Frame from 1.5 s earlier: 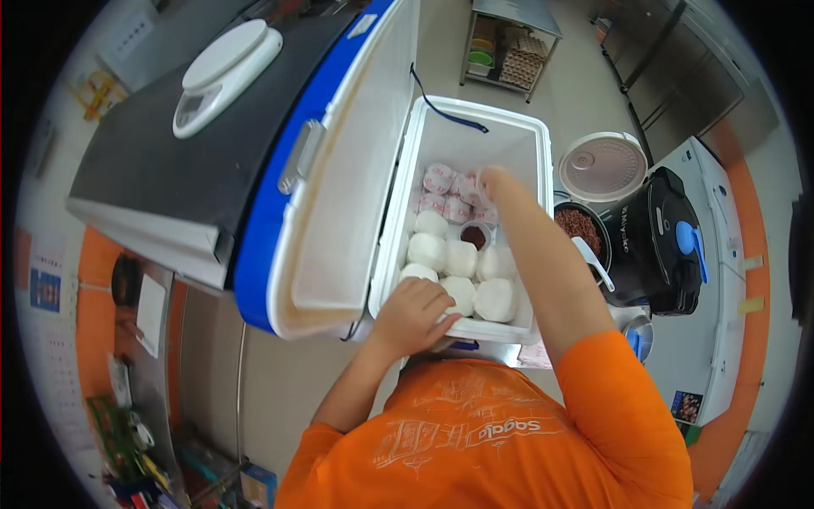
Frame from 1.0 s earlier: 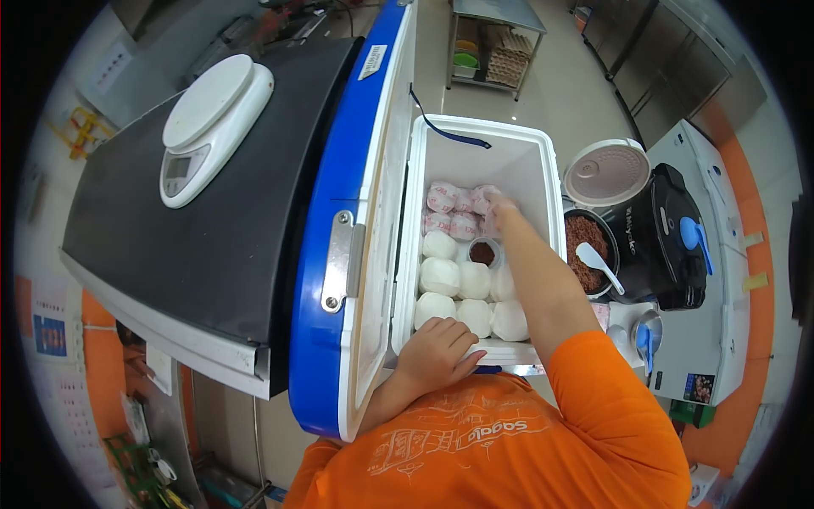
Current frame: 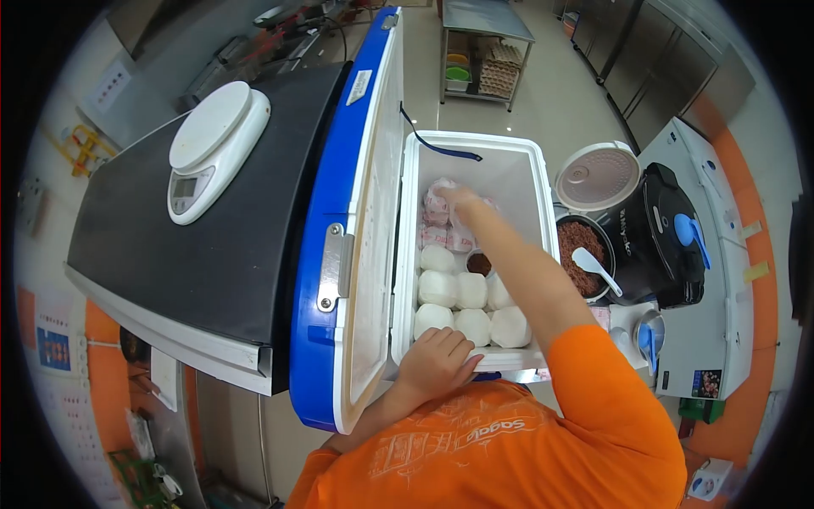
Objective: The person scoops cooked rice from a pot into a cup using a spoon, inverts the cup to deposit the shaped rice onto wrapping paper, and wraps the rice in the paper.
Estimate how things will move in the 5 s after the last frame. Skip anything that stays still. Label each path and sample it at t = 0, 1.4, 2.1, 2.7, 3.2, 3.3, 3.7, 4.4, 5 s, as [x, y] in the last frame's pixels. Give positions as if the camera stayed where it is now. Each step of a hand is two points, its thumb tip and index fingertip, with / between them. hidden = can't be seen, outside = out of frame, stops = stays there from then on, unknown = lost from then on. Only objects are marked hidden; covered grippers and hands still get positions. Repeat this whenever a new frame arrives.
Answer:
blue cooler lid: [354, 229] [362, 199] [493, 239] [492, 255] stops
small white plastic cup: [619, 337] [619, 337] hidden hidden [618, 338] [621, 339] [621, 343] [611, 358] [588, 380]
left hand: [475, 357]/[468, 351] [409, 372]/[340, 385] [531, 370]/[547, 361] [605, 347]/[604, 336] [603, 363]/[598, 362] [604, 346]/[599, 339] [540, 338]/[534, 323] [603, 345]/[607, 339] [580, 364]/[584, 360]
right hand: [432, 185]/[437, 196] [551, 338]/[555, 324] [623, 332]/[625, 320] [624, 342]/[626, 326] [615, 349]/[621, 328] [617, 350]/[624, 327] [615, 356]/[621, 330] [627, 354]/[604, 347] [611, 276]/[611, 271]

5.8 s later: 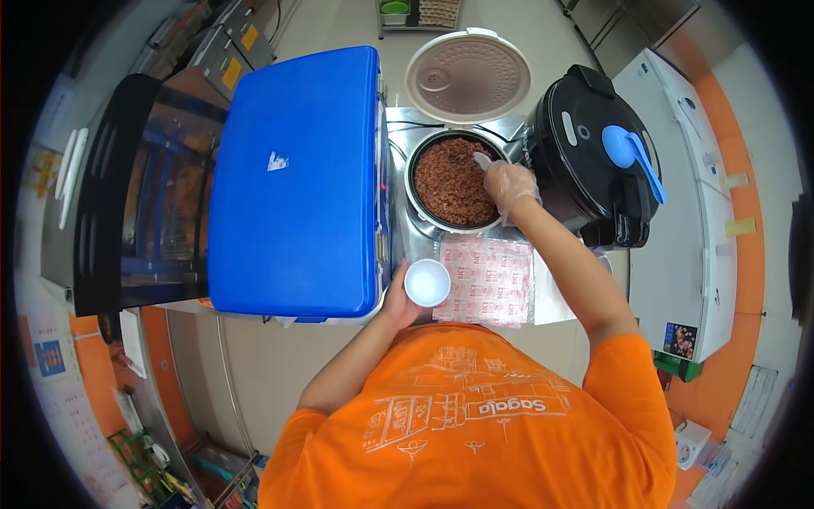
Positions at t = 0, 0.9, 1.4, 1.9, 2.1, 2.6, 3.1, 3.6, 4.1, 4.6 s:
small white plastic cup: [427, 282] [429, 242] [441, 185] [461, 176] [442, 178] [437, 233] [439, 227] [457, 185] [455, 173] [455, 177]
white rice spoon: [483, 160] [474, 184] [497, 182] [468, 165] [498, 173] [464, 183] [461, 181] [498, 171] [462, 168] [452, 176]
round portion of red rice: hidden hidden hidden [459, 181] [442, 182] [437, 239] [437, 231] [455, 190] [451, 175] [451, 183]
left hand: [402, 259]/[433, 264] [403, 231]/[422, 223] [430, 167]/[423, 173] [434, 159]/[450, 157] [412, 167]/[430, 158] [404, 224]/[429, 213] [407, 216]/[429, 206] [433, 168]/[446, 172] [426, 163]/[442, 160] [424, 168]/[446, 156]
right hand: [496, 178]/[498, 181] [481, 183]/[481, 188] [511, 181]/[509, 187] [503, 194]/[508, 193] [518, 196]/[521, 195] [478, 204]/[478, 197] [466, 183]/[472, 196] [512, 172]/[515, 180] [491, 197]/[492, 194] [483, 183]/[488, 200]

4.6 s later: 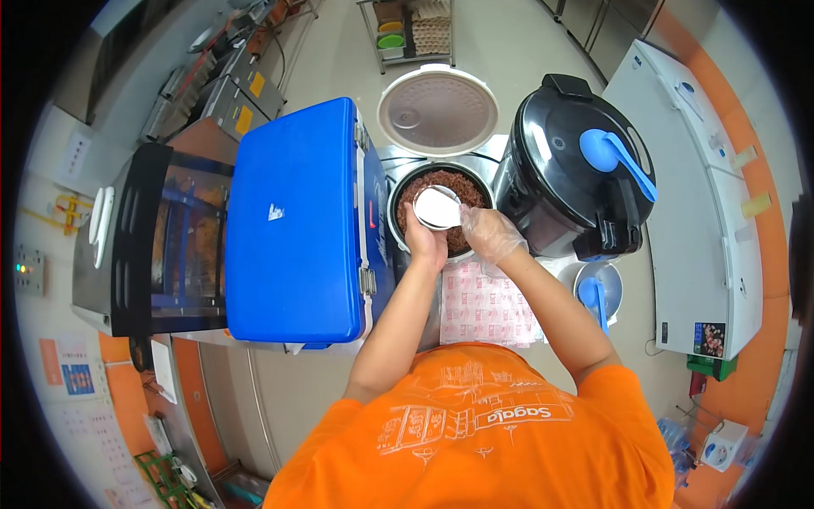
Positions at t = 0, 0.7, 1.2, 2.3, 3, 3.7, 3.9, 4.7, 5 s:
small white plastic cup: [436, 209] [439, 225] [438, 266] [431, 231] [444, 204] [439, 209] [438, 211] [434, 210] [440, 214]
white rice spoon: [439, 207] [451, 223] [463, 194] [473, 195] [449, 199] [444, 209] [443, 211] [434, 205] [441, 211]
round portion of red rice: [434, 214] [431, 227] [438, 266] [431, 231] [442, 206] hidden hidden hidden hidden
left hand: [405, 204]/[427, 190] [410, 215]/[435, 201] [411, 254]/[437, 245] [401, 225]/[418, 216] [415, 198]/[432, 195] [411, 205]/[429, 193] [410, 207]/[429, 194] [404, 205]/[423, 191] [411, 208]/[431, 195]
right hand: [461, 211]/[471, 226] [474, 213]/[495, 228] [478, 196]/[489, 203] [480, 195]/[491, 206] [469, 223]/[472, 211] [466, 209]/[474, 227] [465, 210]/[474, 228] [457, 201]/[467, 215] [465, 211]/[473, 225]

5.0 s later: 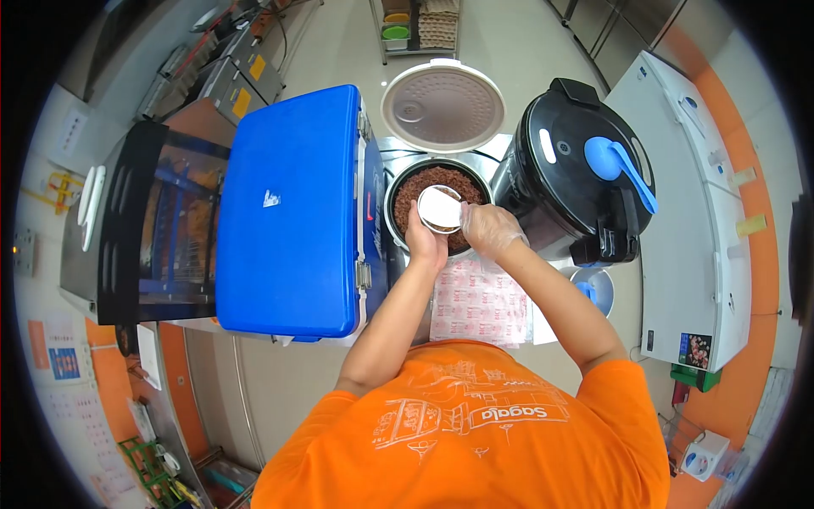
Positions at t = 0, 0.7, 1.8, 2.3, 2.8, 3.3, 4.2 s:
small white plastic cup: [440, 210] [440, 215] [442, 219] [436, 211] [444, 221] [424, 252] [491, 325]
white rice spoon: [441, 207] [457, 218] [452, 199] [453, 194] [459, 216] [474, 206] [466, 216]
round portion of red rice: hidden [435, 211] [443, 224] [435, 215] [437, 221] [425, 252] [491, 325]
left hand: [411, 202]/[432, 190] [415, 201]/[445, 193] [414, 198]/[443, 192] [410, 198]/[433, 187] [425, 203]/[453, 198] [403, 238]/[427, 230] [476, 305]/[488, 308]
right hand: [467, 209]/[473, 223] [478, 204]/[496, 213] [471, 183]/[484, 188] [476, 181]/[486, 185] [473, 192]/[493, 196] [492, 215]/[498, 218] [514, 305]/[491, 311]

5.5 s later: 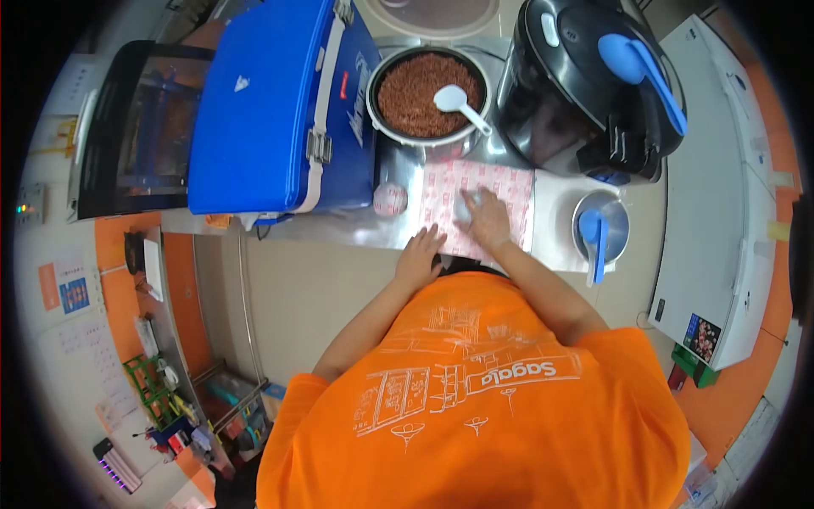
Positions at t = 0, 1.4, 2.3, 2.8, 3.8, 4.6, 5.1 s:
small white plastic cup: [466, 207] [505, 176] [500, 163] stops
left hand: [439, 266]/[445, 235] [429, 254]/[446, 234] [443, 263]/[446, 252] [442, 259]/[442, 253] [432, 243]/[425, 239] [422, 256]/[423, 249] [425, 254]/[423, 246]
right hand: [460, 221]/[466, 189] [489, 185]/[517, 161] [519, 264]/[520, 258] [519, 263]/[520, 258] [458, 258]/[464, 257] [434, 257]/[436, 254] [427, 258]/[435, 259]

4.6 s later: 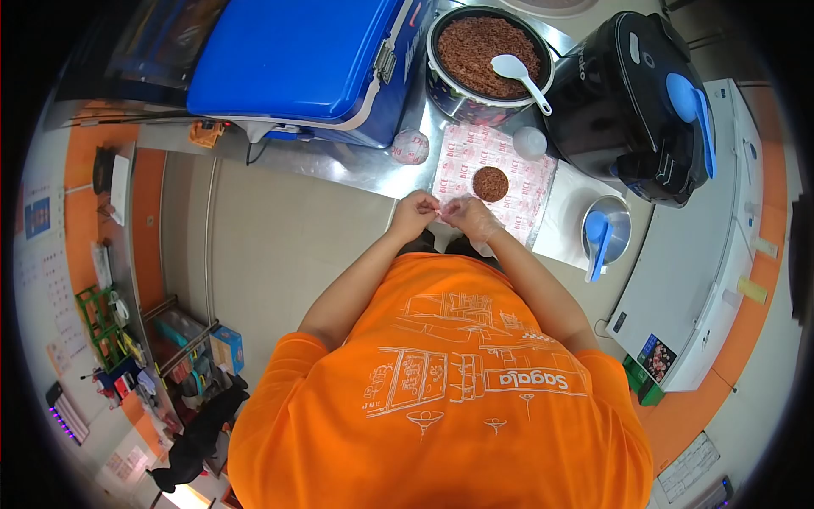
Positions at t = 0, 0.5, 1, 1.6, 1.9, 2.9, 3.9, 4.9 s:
left hand: [433, 214]/[436, 207] [436, 213]/[436, 204] [435, 212]/[435, 202] [434, 213]/[432, 201] [434, 215]/[433, 201] [429, 216]/[428, 203] [441, 214]/[448, 193] [450, 212]/[454, 207]
right hand: [447, 218]/[448, 215] [440, 218]/[446, 221] [444, 217]/[447, 216] [442, 219]/[444, 216] [441, 219]/[444, 217] [452, 211]/[453, 217] [452, 212]/[453, 210] [526, 231]/[525, 231]

